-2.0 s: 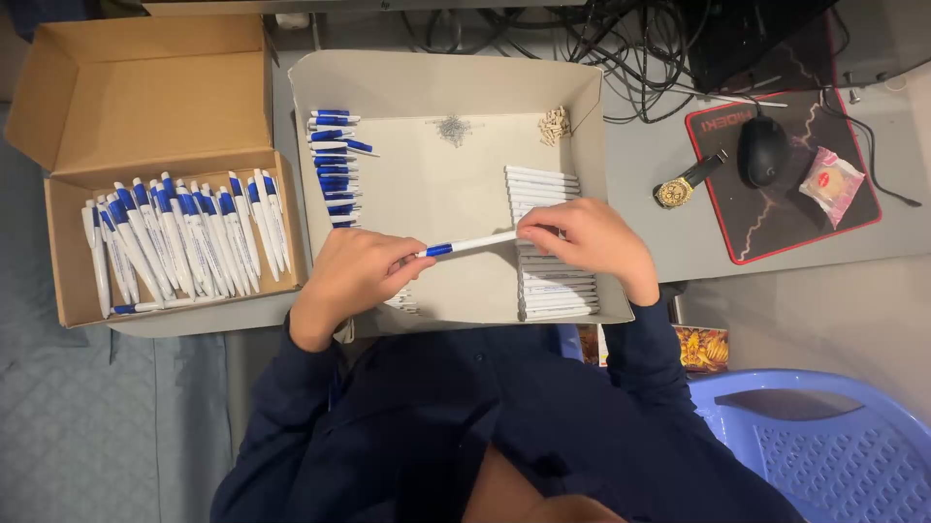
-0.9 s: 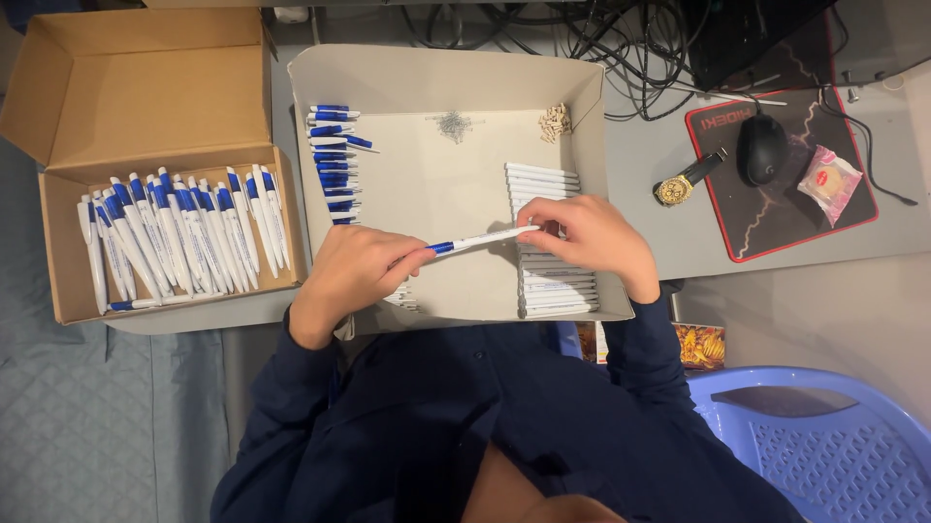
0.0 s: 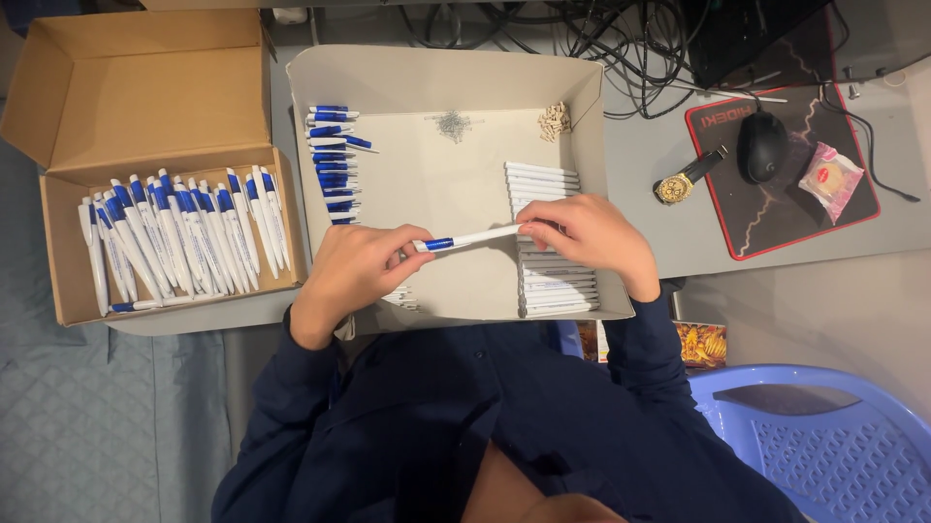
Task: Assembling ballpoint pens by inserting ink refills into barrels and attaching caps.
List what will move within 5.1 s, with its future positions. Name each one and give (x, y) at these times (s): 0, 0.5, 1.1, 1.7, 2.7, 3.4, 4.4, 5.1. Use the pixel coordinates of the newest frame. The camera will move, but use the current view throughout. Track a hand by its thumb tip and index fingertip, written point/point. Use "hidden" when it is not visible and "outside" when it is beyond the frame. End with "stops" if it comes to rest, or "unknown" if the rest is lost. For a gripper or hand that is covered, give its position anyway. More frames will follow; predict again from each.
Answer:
left hand: (421, 257)/(429, 243) (421, 251)/(426, 246) (422, 250)/(422, 256) (424, 253)/(427, 244) (419, 246)/(419, 261) (417, 250)/(427, 243) (422, 259)/(430, 233) (420, 249)/(420, 243)

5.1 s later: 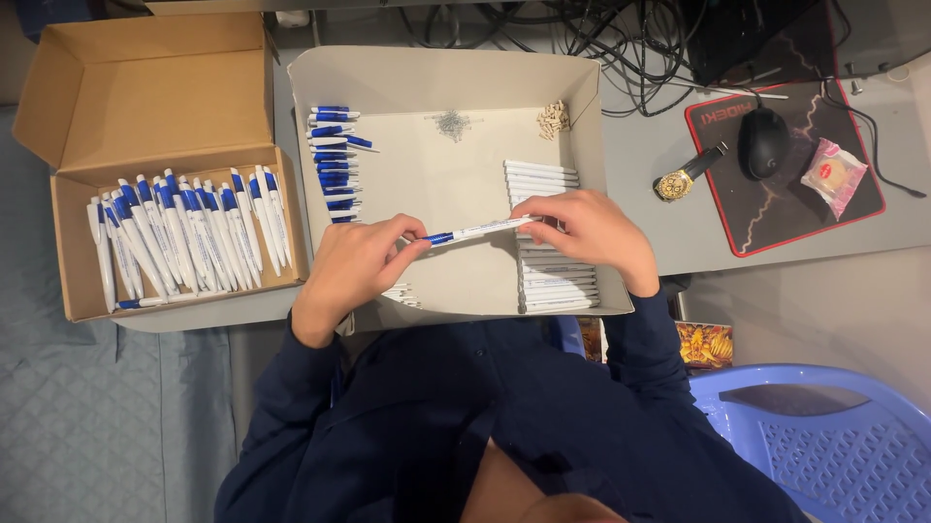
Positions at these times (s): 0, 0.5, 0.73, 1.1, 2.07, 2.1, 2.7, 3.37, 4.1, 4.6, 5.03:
white pen barrel: (492, 227) (492, 224) (494, 221) (495, 210) (498, 200) (498, 200) (495, 201) stops
blue pen cap with white clicker: (433, 238) (433, 236) (428, 228) (395, 205) (394, 156) (398, 153) (489, 86) (550, 81) (416, 115) (351, 166) hidden
left hand: (419, 245)/(418, 240) (414, 235)/(413, 240) (409, 231)/(411, 230) (379, 213)/(382, 201) (374, 154)/(388, 140) (379, 152)/(391, 137) (476, 82)/(476, 84) (534, 68)/(527, 85) (402, 117)/(403, 113) (333, 159)/(346, 155) (315, 169)/(327, 174)
right hand: (524, 226)/(514, 224) (525, 223)/(514, 221) (527, 222)/(515, 222) (529, 216)/(516, 214) (535, 207)/(520, 209) (535, 207)/(521, 210) (530, 211)/(526, 215) stops

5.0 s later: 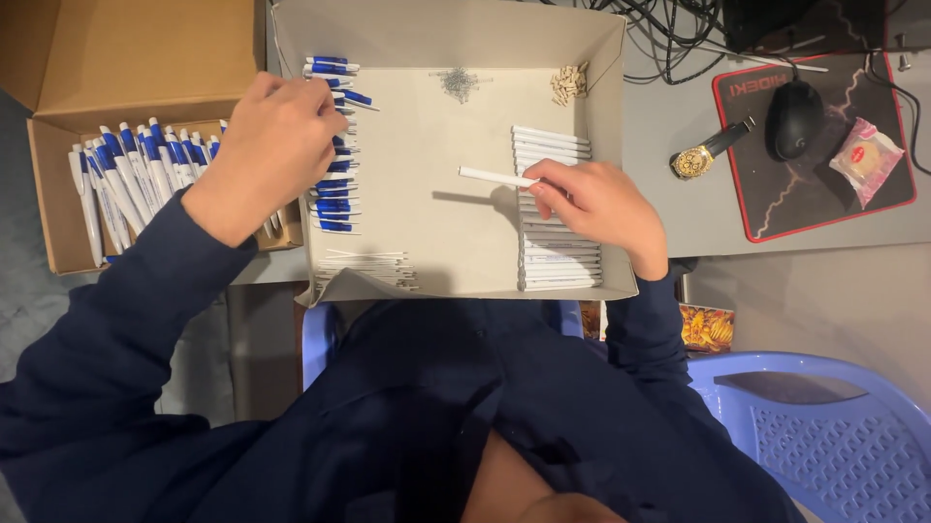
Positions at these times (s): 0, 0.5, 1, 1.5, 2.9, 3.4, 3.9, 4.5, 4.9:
white pen barrel: (499, 177) (500, 178) (501, 179) (499, 187) (517, 202) (527, 183) (548, 162) (550, 199) (547, 201)
thin white ink refill: hidden hidden hidden hidden (475, 211) (444, 178) (425, 166) (478, 197) (478, 195)
left hand: (315, 129)/(327, 135) (305, 163)/(313, 188) (311, 180)/(321, 188) (439, 208)/(447, 188) (452, 211)/(458, 223) (385, 172)/(395, 177) (374, 167)/(383, 172) (437, 198)/(445, 199) (438, 194)/(442, 201)
right hand: (538, 186)/(536, 197) (540, 187)/(537, 198) (540, 186)/(530, 194) (538, 190)/(529, 198) (526, 203)/(510, 195) (540, 187)/(522, 185) (560, 167)/(542, 174) (538, 196)/(532, 201) (538, 196)/(533, 203)

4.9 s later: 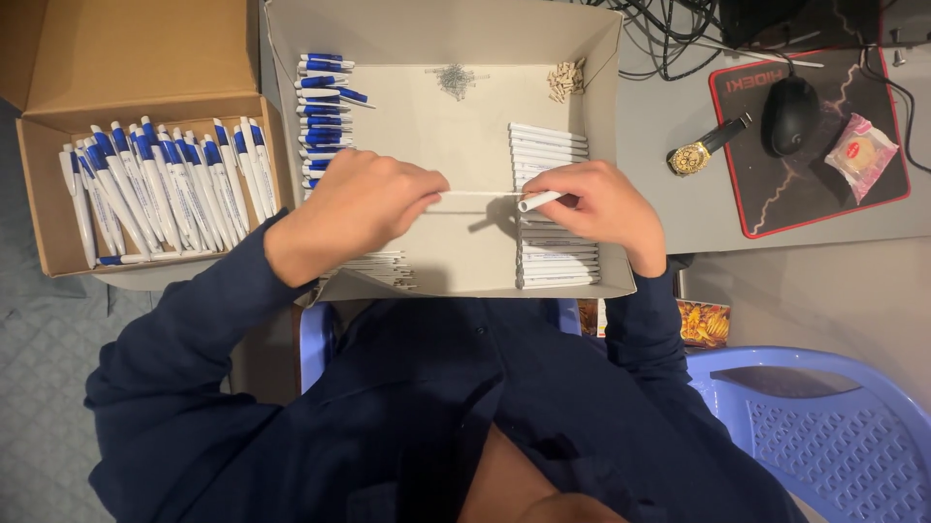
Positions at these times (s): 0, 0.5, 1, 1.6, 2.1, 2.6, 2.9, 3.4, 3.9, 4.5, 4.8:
thin white ink refill: (473, 193) (386, 238) hidden hidden hidden hidden hidden hidden hidden hidden hidden
left hand: (432, 193)/(436, 200) (355, 213)/(348, 227) (327, 229)/(334, 242) (358, 248)/(360, 258) (473, 215)/(474, 197) (495, 201)/(489, 209) (495, 196)/(484, 205) (442, 59)/(422, 73) (423, 75)/(396, 73) (242, 72)/(235, 93) (218, 148)/(208, 150)
right hand: (533, 194)/(528, 201) (534, 194)/(529, 201) (535, 194)/(528, 202) (532, 193)/(526, 200) (531, 194)/(522, 199) (525, 204)/(520, 205) (524, 207)/(517, 198) (526, 202)/(532, 192) (531, 193)/(532, 192) (538, 216)/(543, 213) (546, 218)/(543, 211)

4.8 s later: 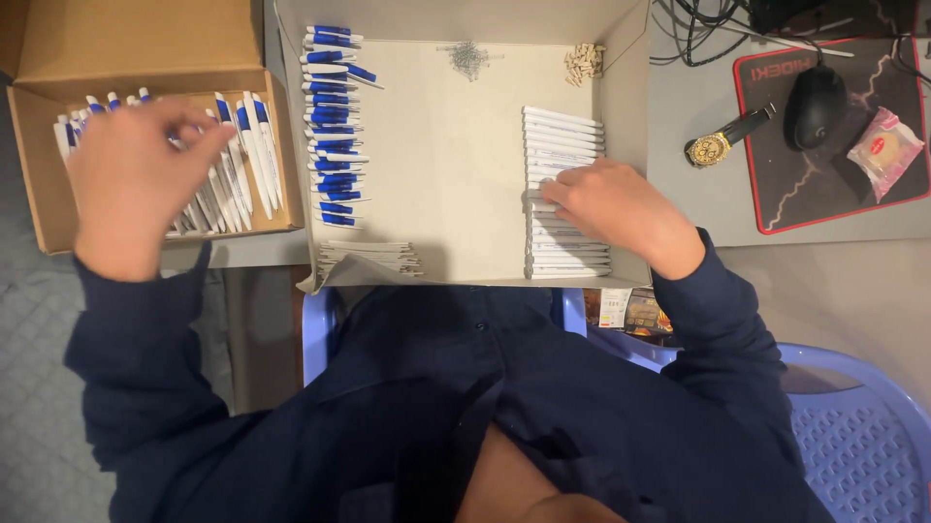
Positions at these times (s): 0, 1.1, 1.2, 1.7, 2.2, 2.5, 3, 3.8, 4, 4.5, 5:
white ballpoint pen with blue cap: hidden hidden hidden hidden hidden hidden hidden (289, 185) (384, 201) (435, 214) (448, 227)
left hand: (224, 125)/(213, 127) (261, 165)/(249, 178) (259, 166)/(248, 179) (244, 169)/(231, 174) (263, 161)/(251, 171) (259, 167)/(266, 177) (257, 172)/(278, 189) (336, 188)/(326, 171) (409, 204)/(414, 186) (445, 220)/(466, 207) (458, 237)/(478, 220)
right hand: (560, 208)/(558, 200) (565, 187)/(560, 183) (562, 196)/(562, 186) (552, 196)/(569, 196) (541, 195)/(549, 194) (564, 184)/(559, 193) (565, 186)/(558, 195) (556, 194)/(557, 201) (558, 194)/(557, 200) (532, 216)/(517, 208) (513, 229)/(501, 220)

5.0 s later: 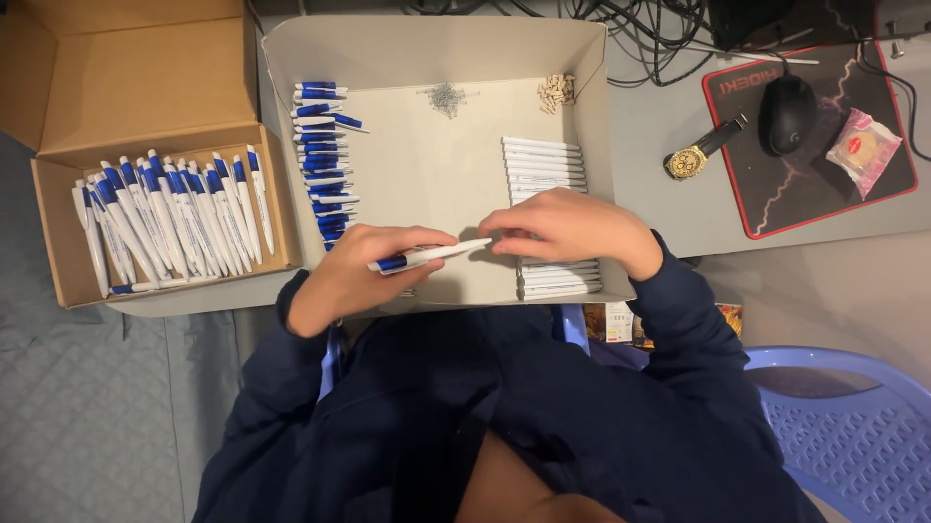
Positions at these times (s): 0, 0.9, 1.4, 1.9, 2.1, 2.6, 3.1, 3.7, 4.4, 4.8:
white ballpoint pen with blue cap: (431, 254) (460, 233) (466, 236) (464, 221) stops
left hand: (439, 263)/(456, 245) (419, 255)/(434, 232) (411, 248)/(418, 239) (414, 239)/(424, 218) (415, 234)/(427, 219) (416, 233)/(427, 220) (417, 233)/(428, 226) (413, 233)/(427, 227) (415, 241)/(425, 222) (417, 241)/(426, 222)
right hand: (494, 251)/(484, 243) (515, 230)/(511, 231) (514, 236)/(517, 240) (521, 211)/(532, 227) (518, 208)/(539, 230) (519, 205)/(531, 226) (519, 208)/(530, 227) (521, 212)/(516, 217) (519, 203)/(527, 221) (519, 203)/(528, 222)

